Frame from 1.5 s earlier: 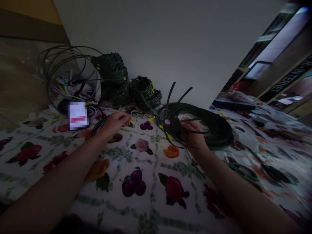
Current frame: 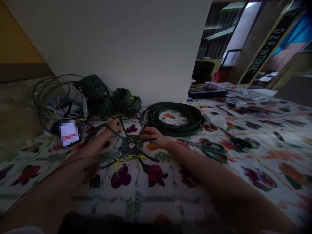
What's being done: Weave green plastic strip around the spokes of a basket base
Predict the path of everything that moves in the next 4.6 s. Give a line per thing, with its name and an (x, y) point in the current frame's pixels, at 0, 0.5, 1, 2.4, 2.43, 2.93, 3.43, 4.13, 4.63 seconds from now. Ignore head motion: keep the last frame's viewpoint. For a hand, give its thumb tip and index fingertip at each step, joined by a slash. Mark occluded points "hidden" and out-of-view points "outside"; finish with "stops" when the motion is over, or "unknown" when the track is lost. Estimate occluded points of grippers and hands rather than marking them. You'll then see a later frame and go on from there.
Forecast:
green woven basket base with spokes: (131, 146) (131, 153) (133, 156) (135, 157) stops
yellow twist tie: hidden (137, 135) (140, 143) (138, 144) (138, 145) (138, 151) (137, 149) (136, 146) (141, 147)
thin green plastic weaving strip: hidden (99, 128) (101, 129) (114, 124) (114, 124) (115, 125) (114, 124) (113, 123) (115, 124)
right hand: (140, 137)/(147, 138) (140, 143)/(140, 143) (140, 146)/(141, 145) stops

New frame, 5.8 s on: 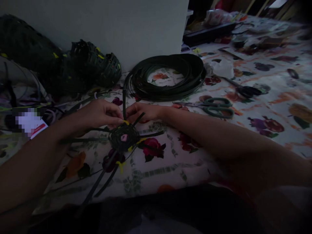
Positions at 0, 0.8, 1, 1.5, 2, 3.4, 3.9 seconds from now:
green woven basket base with spokes: (124, 138) (122, 139) (120, 138) (111, 139) (111, 143) (117, 140) (115, 139)
yellow twist tie: (126, 122) (125, 122) (124, 122) (117, 120) (117, 124) (120, 122) (120, 120)
thin green plastic weaving strip: (80, 103) (64, 117) (61, 120) (46, 123) (45, 124) (53, 123) (52, 121)
left hand: (124, 123)/(122, 124) (125, 122)/(121, 123) (124, 121)/(120, 122) (117, 121)/(112, 121) (117, 124)/(113, 125) (117, 124)/(116, 124) (118, 125)/(118, 124)
right hand: (128, 123)/(129, 123) (127, 124)/(128, 124) (125, 122)/(127, 123) (119, 121)/(120, 121) (119, 125)/(117, 123) (123, 120)/(123, 119) (121, 119)/(123, 117)

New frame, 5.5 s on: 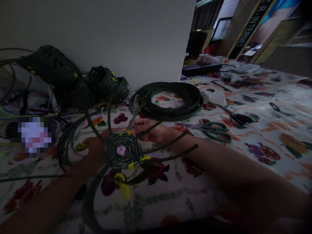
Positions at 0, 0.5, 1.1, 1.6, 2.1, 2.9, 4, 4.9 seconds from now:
green woven basket base with spokes: (121, 150) (122, 153) (121, 155) (122, 154) (121, 157) (122, 157) (121, 158) (122, 149)
yellow twist tie: (128, 133) (129, 134) (127, 135) (127, 136) (126, 137) (127, 137) (127, 139) (129, 131)

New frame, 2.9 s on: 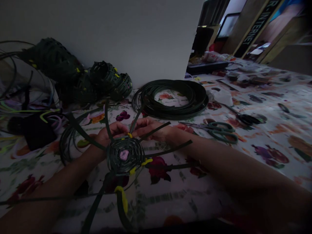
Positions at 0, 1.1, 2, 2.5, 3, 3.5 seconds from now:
green woven basket base with spokes: (124, 155) (124, 156) (125, 147) (126, 150) (125, 153) (129, 163)
yellow twist tie: (130, 135) (130, 137) (132, 129) (133, 131) (131, 133) (131, 143)
thin green plastic weaving strip: (68, 132) (69, 132) (71, 126) (71, 128) (71, 130) (78, 127)
right hand: (134, 135)/(135, 131) (135, 135)/(135, 131) (137, 129)/(139, 125) (136, 131)/(138, 127) (136, 133)/(135, 128) (135, 142)/(134, 142)

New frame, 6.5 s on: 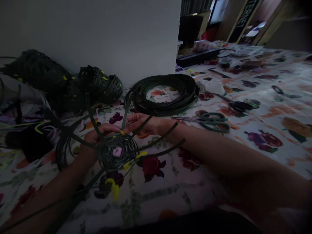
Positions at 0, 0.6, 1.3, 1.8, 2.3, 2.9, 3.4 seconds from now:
green woven basket base with spokes: (117, 151) (114, 153) (123, 163) (126, 154) (125, 162) (118, 153) (112, 148)
yellow twist tie: (122, 133) (119, 133) (122, 143) (124, 137) (124, 145) (112, 134) hidden
thin green plastic weaving strip: (64, 136) (66, 135) (68, 134) (63, 136) (60, 140) (50, 140) hidden
right hand: (124, 131)/(126, 128) (121, 134)/(126, 127) (124, 143)/(127, 140) (128, 137)/(130, 134) (126, 142)/(127, 139) (117, 128)/(118, 128) (114, 125)/(114, 131)

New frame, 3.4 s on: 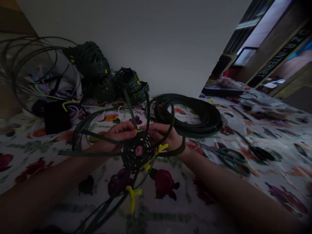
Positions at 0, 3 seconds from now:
green woven basket base with spokes: (139, 151) (142, 144)
right hand: (149, 130)/(143, 134) (149, 141)/(148, 145)

